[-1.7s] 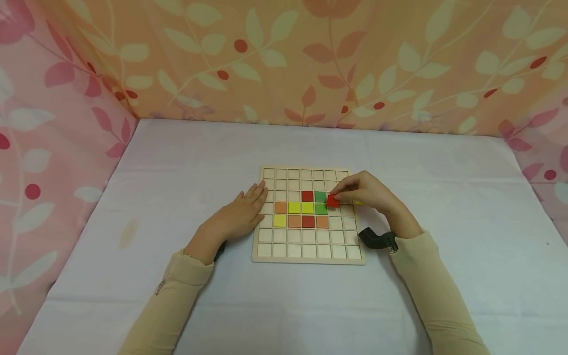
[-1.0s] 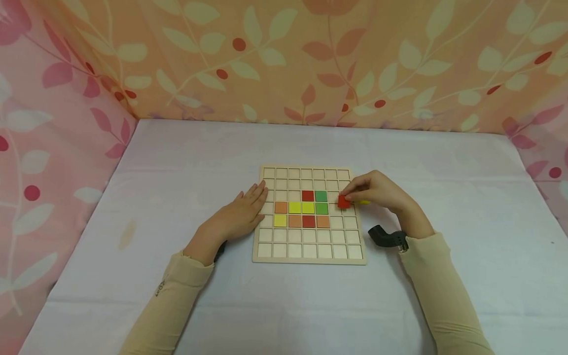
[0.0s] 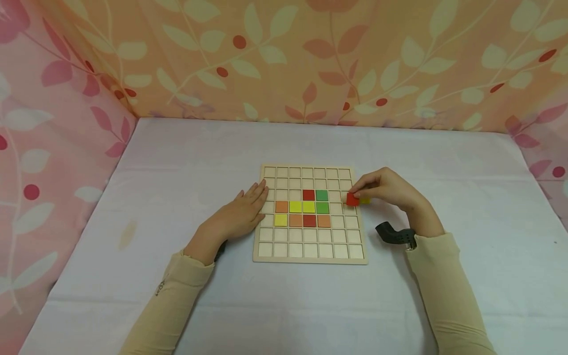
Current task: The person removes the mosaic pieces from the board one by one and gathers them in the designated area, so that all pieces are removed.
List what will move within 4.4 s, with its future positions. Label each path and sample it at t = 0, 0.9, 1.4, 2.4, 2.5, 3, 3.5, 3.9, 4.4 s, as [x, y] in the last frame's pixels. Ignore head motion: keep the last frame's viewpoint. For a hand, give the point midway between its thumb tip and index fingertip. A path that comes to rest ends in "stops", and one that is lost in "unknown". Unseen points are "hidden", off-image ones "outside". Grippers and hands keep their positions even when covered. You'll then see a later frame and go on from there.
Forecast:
red square mosaic tile: [352, 199] [361, 197] [369, 197] [383, 199] stops
right hand: [353, 195] [362, 193] [369, 192] [384, 194] stops

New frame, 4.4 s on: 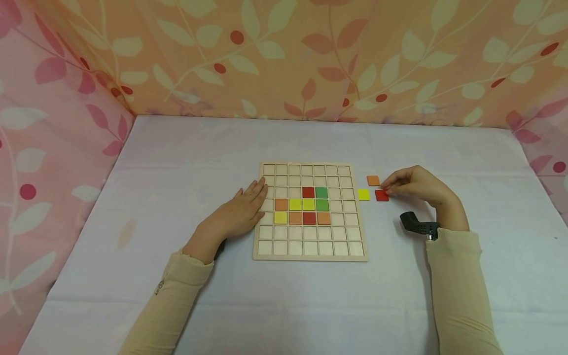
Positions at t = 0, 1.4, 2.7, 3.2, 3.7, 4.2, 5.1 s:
right hand: [386, 190] [380, 187] [333, 187] [317, 186] [309, 188] stops

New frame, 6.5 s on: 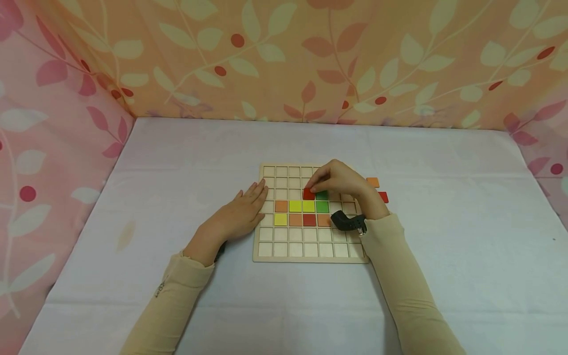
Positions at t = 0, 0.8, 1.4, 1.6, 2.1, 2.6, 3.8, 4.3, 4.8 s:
red square mosaic tile: [309, 194] [313, 195] [321, 190] [324, 190] [337, 193] [348, 195] [358, 195] [363, 194] [369, 193]
right hand: [308, 190] [312, 190] [321, 186] [324, 186] [337, 189] [349, 191] [359, 189] [363, 189] [370, 189]

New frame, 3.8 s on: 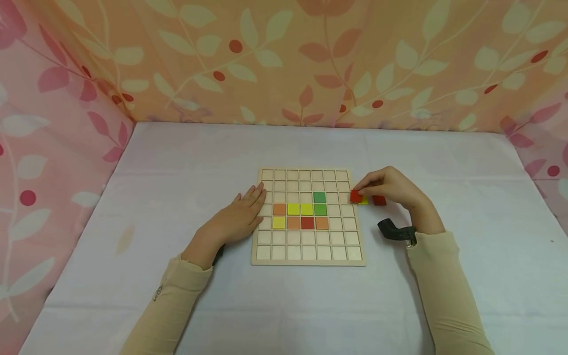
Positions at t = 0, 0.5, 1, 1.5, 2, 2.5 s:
red square mosaic tile: [356, 197] [360, 196] [367, 196] [374, 196] [380, 196] hidden
right hand: [357, 192] [361, 192] [368, 191] [375, 191] [381, 192] unknown

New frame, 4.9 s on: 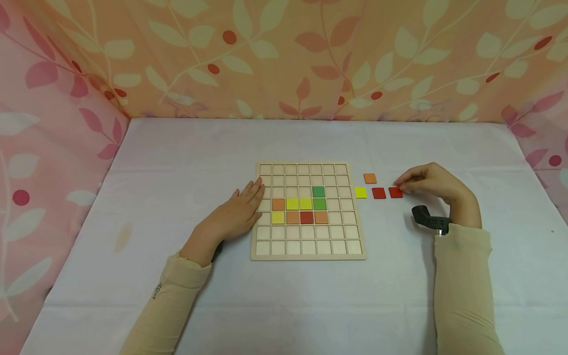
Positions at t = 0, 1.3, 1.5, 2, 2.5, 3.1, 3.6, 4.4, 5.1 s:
right hand: [399, 186] [384, 182] [379, 182] [366, 183] [346, 185] [327, 186] [320, 188] stops

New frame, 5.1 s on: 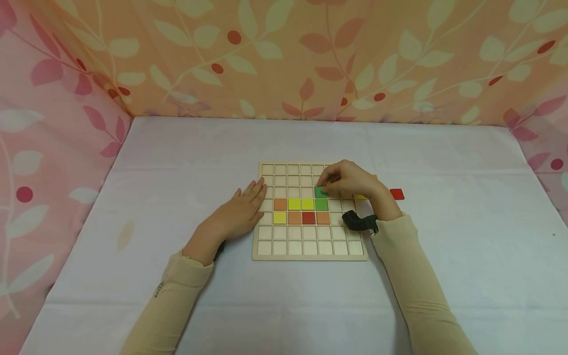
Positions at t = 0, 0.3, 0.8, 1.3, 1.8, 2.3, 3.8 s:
green square mosaic tile: [320, 192] [320, 193] [321, 193] [322, 191] [326, 191] [330, 190] [365, 194]
right hand: [320, 190] [319, 189] [318, 189] [321, 189] [325, 187] [327, 186] [365, 190]

